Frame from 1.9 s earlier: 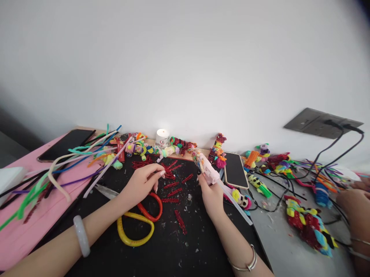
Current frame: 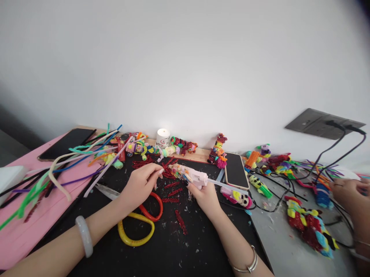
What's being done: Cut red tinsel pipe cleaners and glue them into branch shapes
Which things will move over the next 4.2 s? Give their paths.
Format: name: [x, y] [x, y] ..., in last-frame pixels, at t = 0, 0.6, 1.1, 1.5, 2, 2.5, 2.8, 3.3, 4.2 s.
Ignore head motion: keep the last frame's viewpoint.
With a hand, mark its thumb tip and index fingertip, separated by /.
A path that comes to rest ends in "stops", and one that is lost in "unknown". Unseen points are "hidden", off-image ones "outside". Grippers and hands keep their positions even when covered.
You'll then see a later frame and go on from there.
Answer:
pale pink hot glue gun: [190, 175] [191, 174] [192, 172] [194, 172] [195, 171] [197, 170] [200, 165] [197, 166] [196, 165]
right hand: [188, 183]/[184, 177] [189, 181]/[185, 174] [190, 180]/[187, 174] [191, 179]/[189, 179] [192, 178]/[191, 181] [194, 177]/[191, 176] [200, 173]/[199, 165] [206, 177]/[204, 166] [192, 180]/[188, 184]

